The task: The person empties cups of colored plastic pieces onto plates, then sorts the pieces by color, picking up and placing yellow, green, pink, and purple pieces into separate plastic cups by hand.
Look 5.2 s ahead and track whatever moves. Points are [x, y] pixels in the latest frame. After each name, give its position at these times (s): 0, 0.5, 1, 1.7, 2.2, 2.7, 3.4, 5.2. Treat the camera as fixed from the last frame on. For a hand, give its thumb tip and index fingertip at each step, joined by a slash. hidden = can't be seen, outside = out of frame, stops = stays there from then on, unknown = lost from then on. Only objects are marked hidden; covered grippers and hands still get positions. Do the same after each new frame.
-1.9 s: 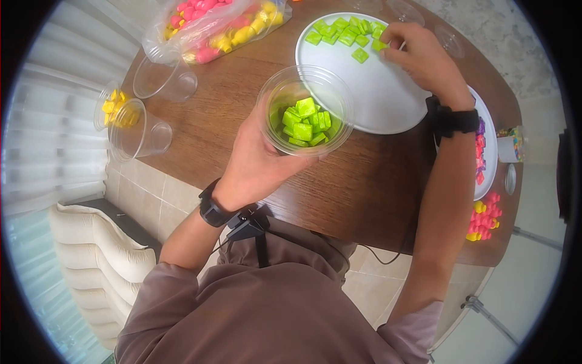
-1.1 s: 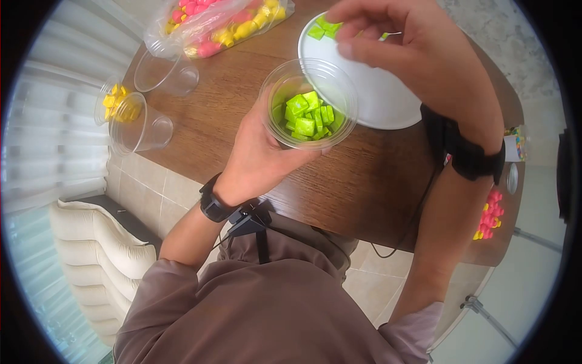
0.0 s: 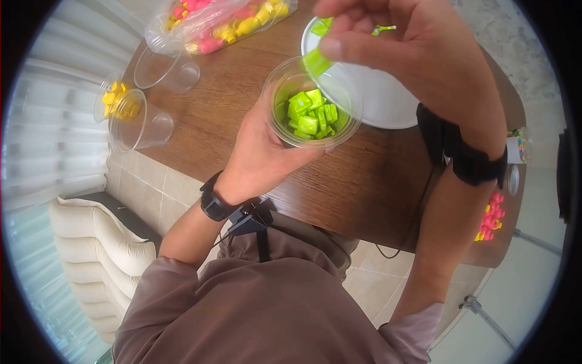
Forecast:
clear cup of green pieces: [311, 106] [310, 105] [310, 106] [311, 105] [305, 117] [312, 105] stops
right hand: [340, 45]/[340, 26] [377, 42]/[374, 28] [363, 55]/[356, 36] [341, 56]/[345, 45] [320, 83]/[324, 68] [397, 41]/[391, 21] [355, 49]/[359, 19] [366, 53]/[371, 44]

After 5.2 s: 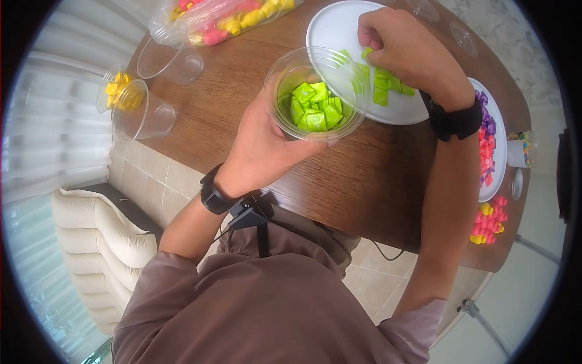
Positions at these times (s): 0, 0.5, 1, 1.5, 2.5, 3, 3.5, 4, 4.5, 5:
green plastic piece: [380, 96] [380, 96] [380, 96] [380, 96] [380, 96] [380, 96] [380, 96] [380, 96] [376, 84] hidden
right hand: [375, 48]/[380, 40] [382, 35]/[380, 28] [366, 67]/[369, 53] [367, 49]/[370, 44] [357, 53]/[355, 46] [351, 63]/[348, 60] [364, 46]/[371, 43] [398, 81]/[401, 63] [381, 88]/[384, 67] [395, 61]/[395, 61]

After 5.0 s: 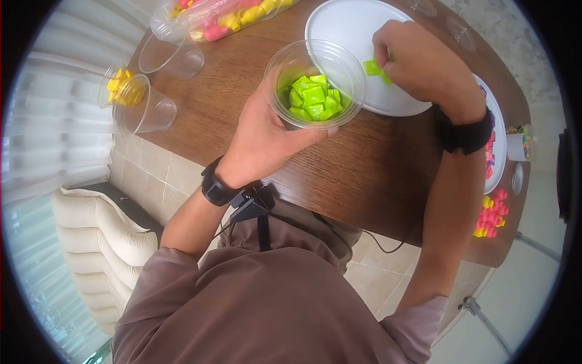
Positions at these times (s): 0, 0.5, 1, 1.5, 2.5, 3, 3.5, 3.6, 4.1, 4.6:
green plastic piece: hidden hidden hidden hidden [380, 57] [379, 66] [385, 71] [382, 66] hidden hidden
right hand: [390, 53]/[390, 53] [355, 40]/[347, 33] [398, 58]/[394, 49] [376, 51]/[375, 39] [400, 60]/[397, 51] [387, 57]/[382, 49] [394, 63]/[390, 52] [394, 60]/[392, 48] [359, 79]/[359, 54] [404, 63]/[409, 40]

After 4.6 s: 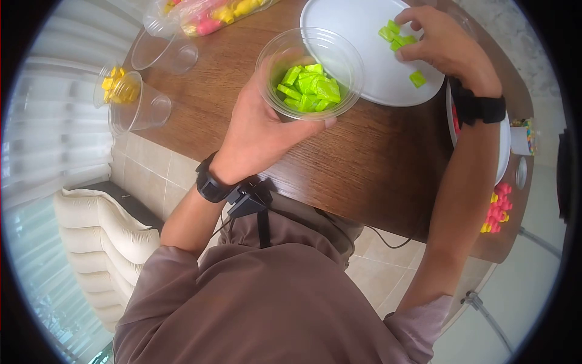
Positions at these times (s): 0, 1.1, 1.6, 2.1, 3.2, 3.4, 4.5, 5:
clear cup of green pieces: [310, 77] [308, 76] [307, 77] [312, 81] [312, 80] [313, 80] [326, 80] [322, 80]
small bunch of green pieces: [400, 40] [395, 44] [388, 22] [344, 50] hidden hidden hidden hidden
green plastic piece: [417, 79] [417, 79] [417, 79] [417, 79] [417, 79] [420, 80] [401, 60] [388, 46]
pair of green plastic pieces: [388, 32] [388, 32] [388, 32] [388, 32] [388, 32] [388, 32] [362, 35] [313, 9]
right hand: [408, 53]/[411, 29] [406, 56]/[408, 45] [397, 36]/[400, 27] [255, 69]/[250, 54] [463, 108]/[467, 85] [424, 82]/[420, 66] [379, 48]/[384, 36] [363, 34]/[362, 15]

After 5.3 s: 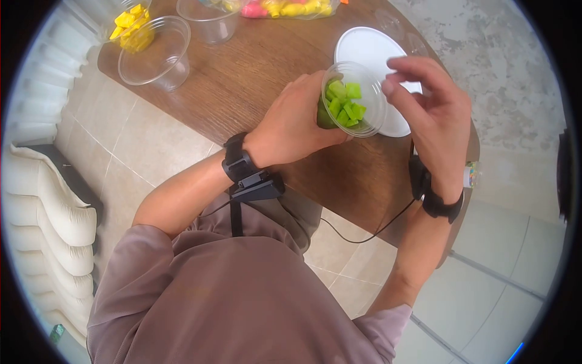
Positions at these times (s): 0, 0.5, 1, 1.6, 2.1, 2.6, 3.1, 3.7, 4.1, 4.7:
clear cup of green pieces: [351, 101] [328, 80] [63, 88] [122, 35] [129, 33] stops
left hand: [347, 134]/[347, 85] [335, 121]/[320, 69] [94, 99]/[59, 73] [145, 42]/[126, 28] [191, 194]/[192, 174] outside outside outside outside outside
right hand: [388, 86]/[392, 66] [394, 159]/[393, 152] [382, 182]/[383, 175] [373, 222]/[377, 215] [291, 278]/[303, 247] [279, 290]/[289, 248] [271, 282]/[281, 240] stops

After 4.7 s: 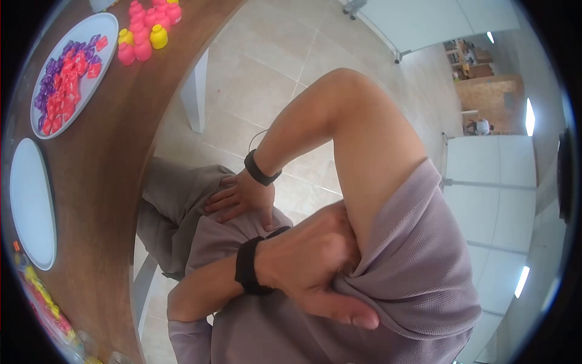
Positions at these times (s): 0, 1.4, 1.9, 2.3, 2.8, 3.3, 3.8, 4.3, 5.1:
left hand: [364, 323]/[382, 263] [188, 276]/[175, 266] [177, 273]/[164, 267] [158, 295]/[146, 291] unknown

